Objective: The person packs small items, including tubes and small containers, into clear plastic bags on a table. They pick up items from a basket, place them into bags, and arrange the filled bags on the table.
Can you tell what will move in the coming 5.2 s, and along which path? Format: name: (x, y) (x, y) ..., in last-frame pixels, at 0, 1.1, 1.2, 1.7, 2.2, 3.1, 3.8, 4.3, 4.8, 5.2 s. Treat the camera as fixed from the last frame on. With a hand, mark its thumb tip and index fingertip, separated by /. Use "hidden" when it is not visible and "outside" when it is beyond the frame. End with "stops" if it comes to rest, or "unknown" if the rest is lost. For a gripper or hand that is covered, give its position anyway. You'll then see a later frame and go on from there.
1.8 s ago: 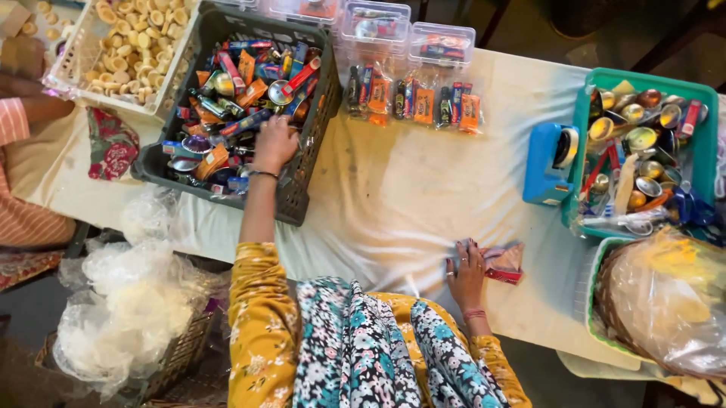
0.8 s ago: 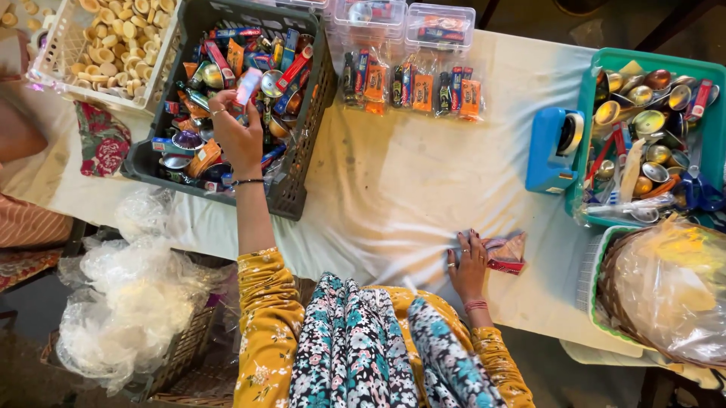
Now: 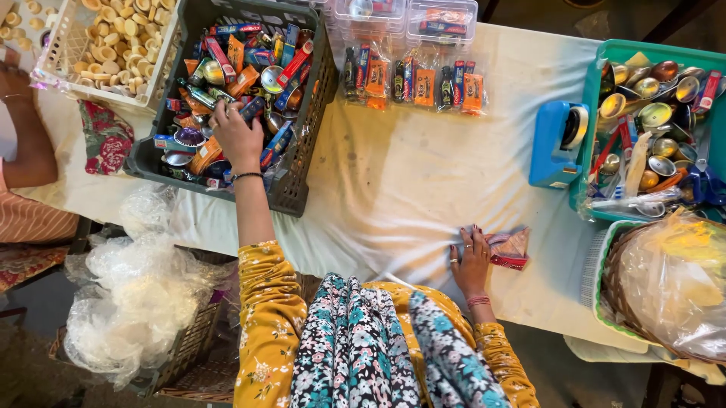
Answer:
small blue and red toothpaste box: (251, 110) (247, 103) (250, 99) (408, 163) (441, 194) stops
small black and yellow tube: hidden hidden hidden hidden hidden hidden hidden (243, 127) (426, 194) (425, 193)
red patterned cloth: (507, 248) (507, 248) (507, 248) (507, 248) (507, 248) (507, 248) (507, 248) (507, 248) (507, 248) (480, 253)
left hand: (254, 116)/(240, 107) (255, 108)/(237, 109) (259, 103)/(240, 104) (408, 179)/(399, 161) (315, 107)/(319, 93) (254, 137)/(229, 130) (255, 134)/(227, 125) (246, 113)/(241, 114) (407, 208)/(404, 201) (342, 201)/(343, 197)
right hand: (453, 247)/(463, 229) (453, 247)/(463, 229) (453, 246)/(464, 228) (453, 247)/(464, 230) (452, 245)/(462, 229) (451, 247)/(463, 230) (455, 247)/(466, 232) (453, 242)/(465, 226) (455, 248)/(466, 229) (487, 250)/(503, 239)

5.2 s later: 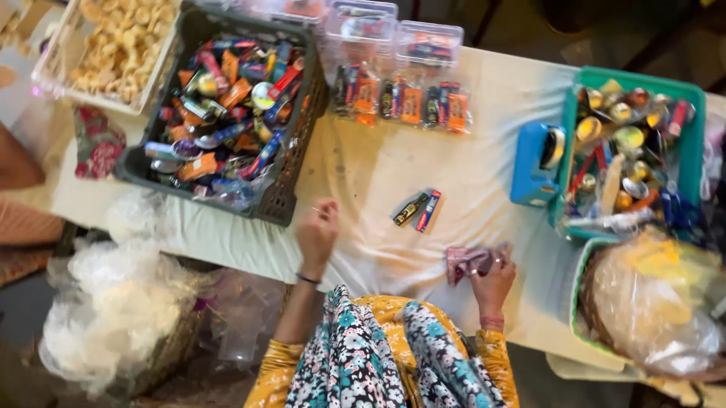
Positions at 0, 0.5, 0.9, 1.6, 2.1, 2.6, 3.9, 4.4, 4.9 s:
small gold metal cup: hidden hidden hidden hidden hidden (257, 128) (409, 220) (411, 205) hidden
red patterned cloth: (470, 263) (479, 244) (483, 246) (481, 247) (480, 249) (478, 246) (412, 207) (418, 203) (409, 205)
left hand: (332, 208)/(334, 204) (240, 160)/(241, 152) (237, 155)/(228, 150) (226, 146)/(221, 133) (265, 123)/(254, 123) (261, 127)/(248, 124) (401, 193)/(433, 198) (398, 193)/(435, 192) (383, 191)/(412, 185)
right hand: (476, 260)/(492, 249) (493, 237)/(484, 230) (504, 243)/(493, 235) (488, 251)/(494, 236) (488, 250)/(493, 236) (488, 248)/(492, 234) (408, 227)/(410, 207) (432, 216)/(430, 197) (416, 234)/(415, 208)

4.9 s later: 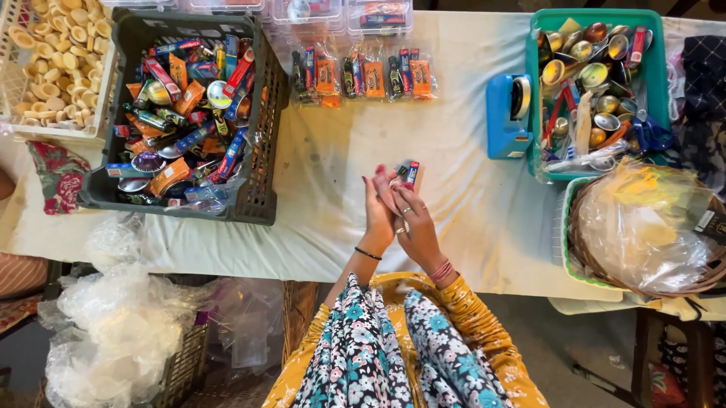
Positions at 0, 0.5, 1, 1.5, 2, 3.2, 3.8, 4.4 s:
small gold metal cup: hidden hidden hidden (409, 189) (409, 186) (372, 195) (404, 203) (403, 203)
red patterned cloth: (388, 189) (401, 196) (399, 194) (416, 183) (414, 179) (432, 191) (432, 185) (421, 188)
left hand: (362, 180)/(389, 169) (375, 180)/(401, 178) (372, 183)/(405, 178) (401, 186)/(408, 171) (396, 183)/(406, 167) (361, 191)/(373, 187) (389, 191)/(397, 188) (390, 185)/(407, 185)
right hand: (399, 217)/(394, 191) (412, 210)/(401, 196) (407, 200)/(404, 189) (419, 199)/(417, 188) (415, 201)/(411, 187) (457, 190)/(456, 174) (452, 188)/(457, 173) (423, 200)/(423, 173)

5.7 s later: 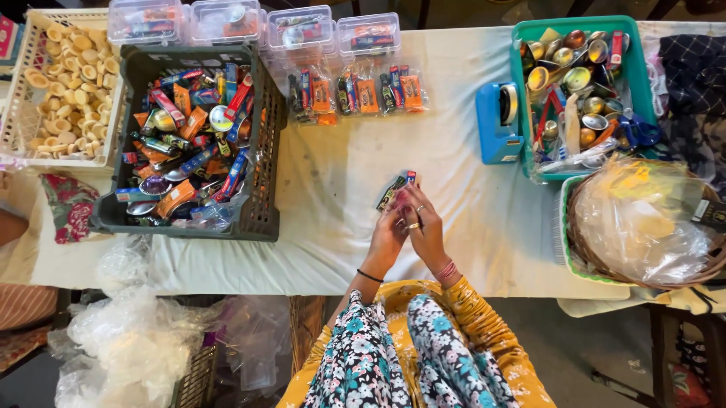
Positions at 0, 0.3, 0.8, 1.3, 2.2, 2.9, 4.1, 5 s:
small gold metal cup: hidden hidden (397, 215) (403, 203) (408, 203) (397, 202) hidden (408, 213)
left hand: (392, 206)/(399, 192) (394, 208)/(404, 194) (396, 204)/(403, 195) (405, 208)/(400, 192) (415, 216)/(405, 189) (403, 215)/(400, 195) (409, 216)/(397, 191) (419, 220)/(403, 192)
right hand: (409, 207)/(405, 189) (406, 209)/(401, 191) (409, 208)/(407, 195) (420, 207)/(417, 196) (423, 200)/(421, 189) (410, 209)/(409, 191) (412, 217)/(404, 213) (420, 209)/(416, 203)

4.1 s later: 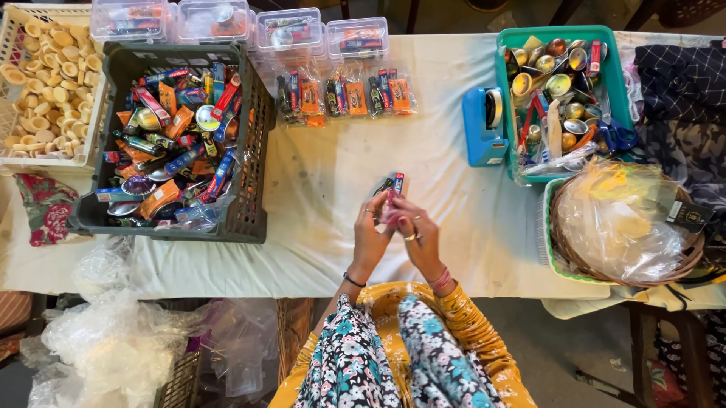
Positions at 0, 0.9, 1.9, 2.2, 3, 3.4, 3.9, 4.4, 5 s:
red patterned cloth: (389, 212) (399, 210) (405, 211) (398, 213) (395, 209) (401, 209) (408, 219) (409, 207) (403, 211)
left hand: (398, 218)/(386, 192) (408, 221)/(392, 193) (408, 225)/(396, 198) (404, 226)/(392, 199) (403, 225)/(391, 203) (409, 224)/(393, 204) (404, 216)/(398, 190) (404, 213)/(397, 190) (408, 225)/(400, 204)
right hand: (401, 218)/(393, 214) (409, 211)/(405, 204) (411, 208)/(405, 200) (405, 213)/(402, 201) (401, 210)/(398, 201) (411, 209)/(407, 204) (418, 211)/(415, 202) (419, 203)/(411, 199) (411, 211)/(404, 207)

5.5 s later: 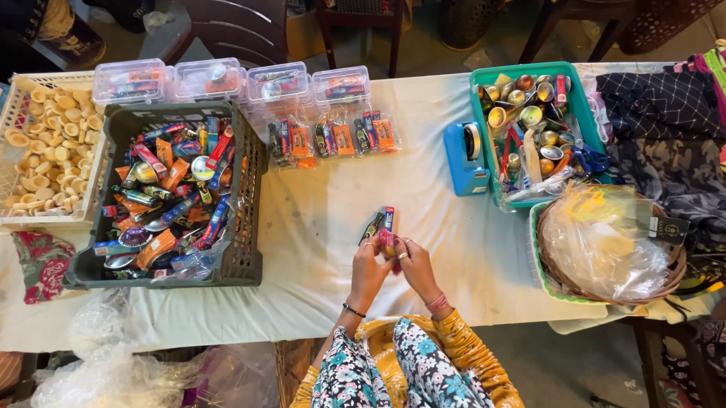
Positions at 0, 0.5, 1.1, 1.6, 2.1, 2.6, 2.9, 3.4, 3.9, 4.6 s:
small black and yellow tube: (372, 227) (372, 227) (372, 227) (372, 227) (372, 227) (364, 230) (392, 246) (383, 232) (389, 236) (402, 255)
small gold metal cup: (388, 249) (380, 244) (375, 241) (370, 239) (322, 233) stops
red patterned cloth: (388, 241) (386, 235) (374, 238) (381, 244) (419, 232) (422, 230) (389, 236) (404, 230) (392, 237) (414, 235)
left hand: (398, 258)/(385, 238) (385, 248)/(381, 239) (373, 239)/(381, 243) (377, 245)/(369, 236) (333, 236)/(317, 236) (368, 245)/(354, 241) (398, 260)/(383, 253) (392, 256)/(373, 253) (391, 255)/(380, 248) (410, 277)/(393, 271)
right hand: (397, 241)/(390, 244) (393, 245)/(391, 237) (386, 252)/(384, 236) (387, 251)/(385, 241) (426, 231)/(425, 227) (435, 231)/(426, 233) (401, 238)/(391, 236) (412, 232)/(404, 227) (399, 233)/(405, 222) (417, 228)/(415, 235)

